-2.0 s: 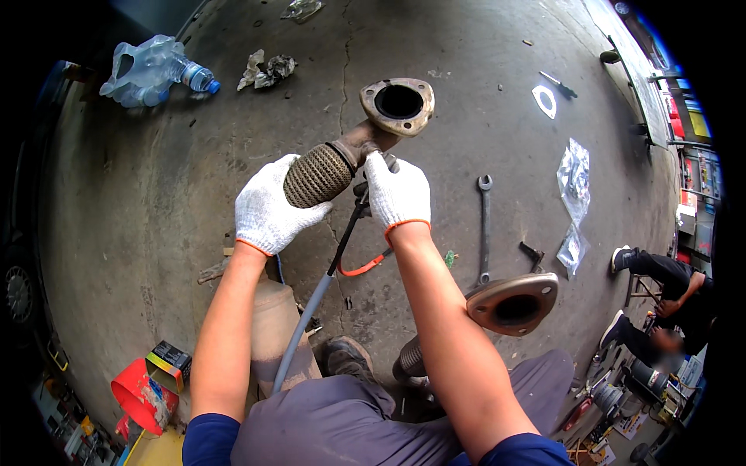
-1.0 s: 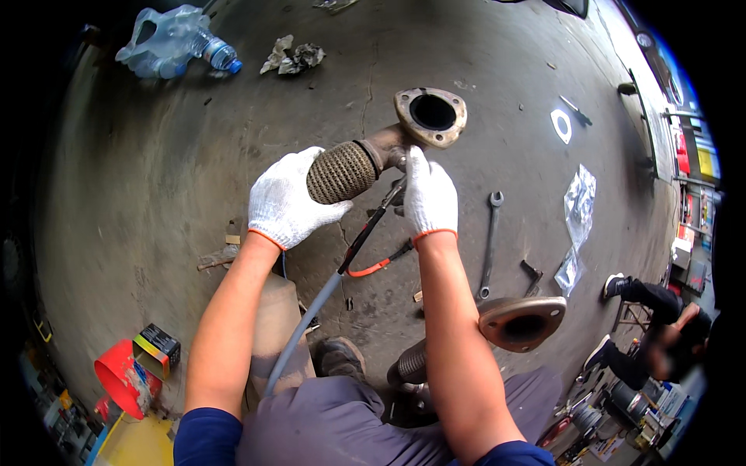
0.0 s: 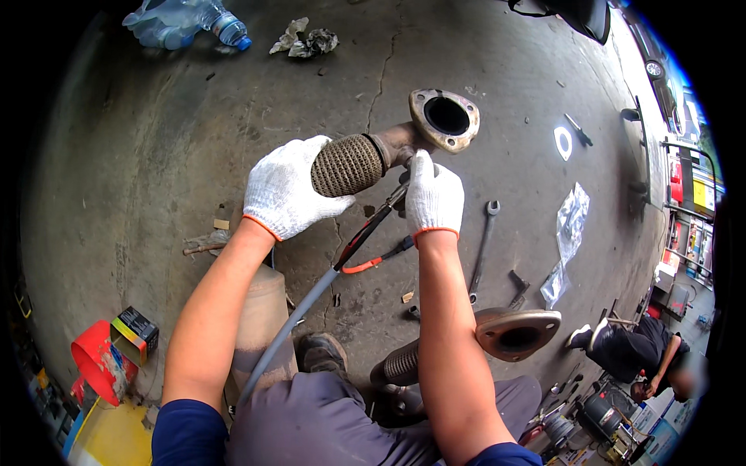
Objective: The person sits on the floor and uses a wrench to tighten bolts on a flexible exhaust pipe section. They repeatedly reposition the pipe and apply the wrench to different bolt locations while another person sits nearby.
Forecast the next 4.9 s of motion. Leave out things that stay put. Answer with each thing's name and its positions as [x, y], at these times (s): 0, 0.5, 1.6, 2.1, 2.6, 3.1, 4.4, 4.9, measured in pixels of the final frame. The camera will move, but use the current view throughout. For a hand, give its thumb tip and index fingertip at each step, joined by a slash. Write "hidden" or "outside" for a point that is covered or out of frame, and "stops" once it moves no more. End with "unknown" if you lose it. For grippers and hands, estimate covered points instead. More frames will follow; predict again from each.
metal sensor probe with cables: [406, 182] [399, 186] [397, 187] [382, 190] [397, 174] [402, 175] [403, 187] [402, 171]
right hand: [416, 154]/[409, 179] [423, 151]/[416, 176] [411, 153]/[408, 181] [408, 151]/[400, 173] [400, 159]/[404, 175] [404, 158]/[399, 183] [411, 154]/[417, 178] [407, 153]/[404, 172]

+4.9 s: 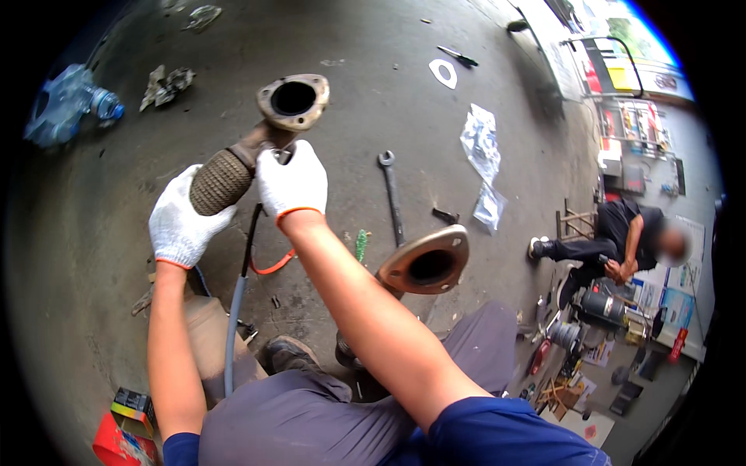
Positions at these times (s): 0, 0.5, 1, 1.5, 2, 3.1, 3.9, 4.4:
rusty exhaust pipe with braided flex section: [220, 182] [218, 182] [223, 181] [222, 180] hidden [226, 177] [223, 218] [223, 218]
metal sensor probe with cables: [275, 163] [272, 163] [269, 176] [276, 162] [276, 162] [306, 299] [517, 311] [423, 285]
shiny exhaust pipe with catalytic converter: [347, 347] [347, 347] [347, 347] [347, 347] [347, 347] [347, 347] [347, 347] [361, 329]
right hand: [271, 146]/[280, 163] [266, 149]/[274, 166] [266, 148]/[277, 174] [271, 148]/[281, 166] [268, 152]/[283, 167] [344, 275]/[304, 292] [537, 286]/[510, 311] [437, 268]/[416, 280]

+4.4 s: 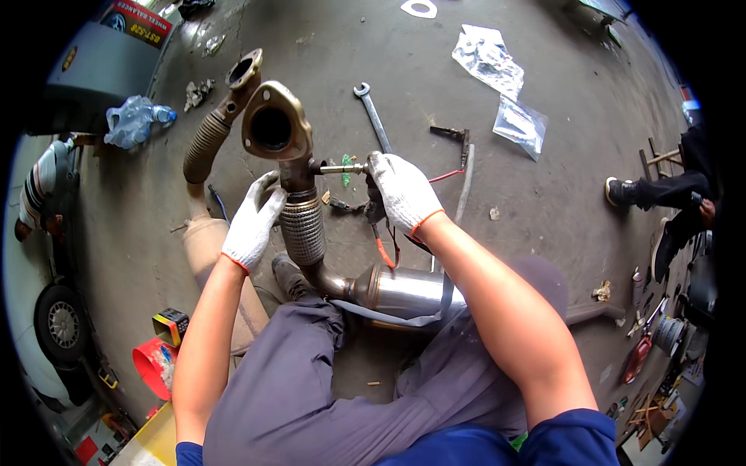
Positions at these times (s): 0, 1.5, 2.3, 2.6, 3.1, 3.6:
metal sensor probe with cables: [371, 181] [334, 176] [344, 166] [342, 163] stops
left hand: [281, 191]/[277, 176] [295, 181]/[297, 172] [302, 182]/[295, 171] stops
right hand: [371, 154]/[371, 180] [333, 159]/[336, 168] [342, 169]/[347, 162] [338, 169]/[342, 160] [332, 168]/[345, 160] [331, 166]/[345, 161]

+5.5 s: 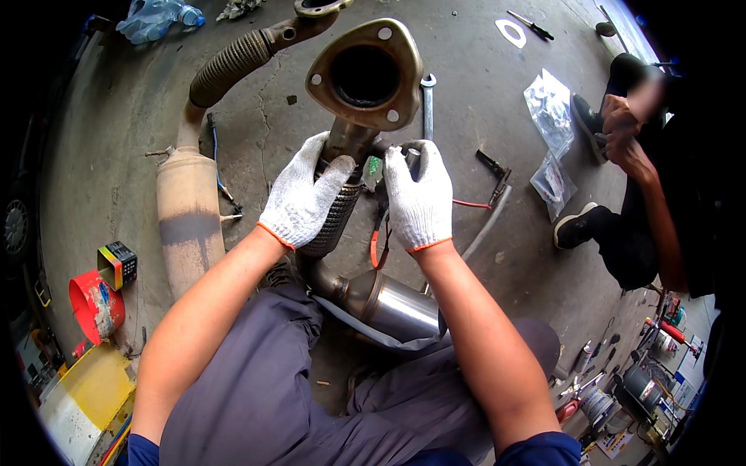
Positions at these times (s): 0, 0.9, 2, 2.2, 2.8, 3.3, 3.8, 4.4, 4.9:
metal sensor probe with cables: [402, 156] [391, 168] [390, 166] [401, 155] [403, 155] [394, 162] [403, 156] [392, 158] [394, 157]
left hand: [350, 160]/[336, 140] [352, 160]/[336, 139] [352, 159]/[335, 139] [350, 159]/[334, 140] [352, 159]/[335, 139] [351, 160]/[334, 140] [352, 161]/[334, 140] [363, 151]/[349, 135] [365, 148]/[351, 131]
right hand: [390, 151]/[398, 155] [391, 149]/[393, 162] [391, 148]/[397, 160] [388, 149]/[399, 153] [387, 153]/[396, 159] [394, 149]/[398, 161] [387, 155]/[398, 159] [406, 157]/[385, 157] [404, 154]/[390, 154]

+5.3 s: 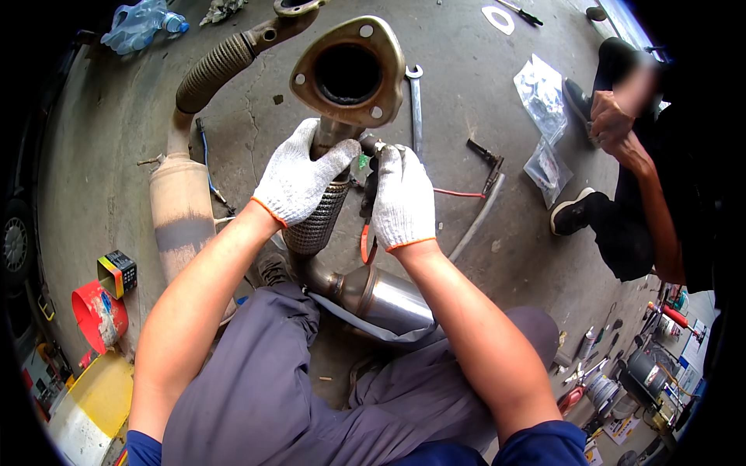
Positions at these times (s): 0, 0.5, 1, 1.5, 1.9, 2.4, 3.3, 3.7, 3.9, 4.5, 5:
right hand: [385, 150]/[375, 152] [371, 152]/[378, 153] [370, 149]/[383, 151] [373, 148]/[389, 150] [372, 144]/[384, 152] [371, 146]/[383, 157] [369, 149]/[381, 156] [373, 137]/[375, 154] [370, 144]/[382, 152] stops

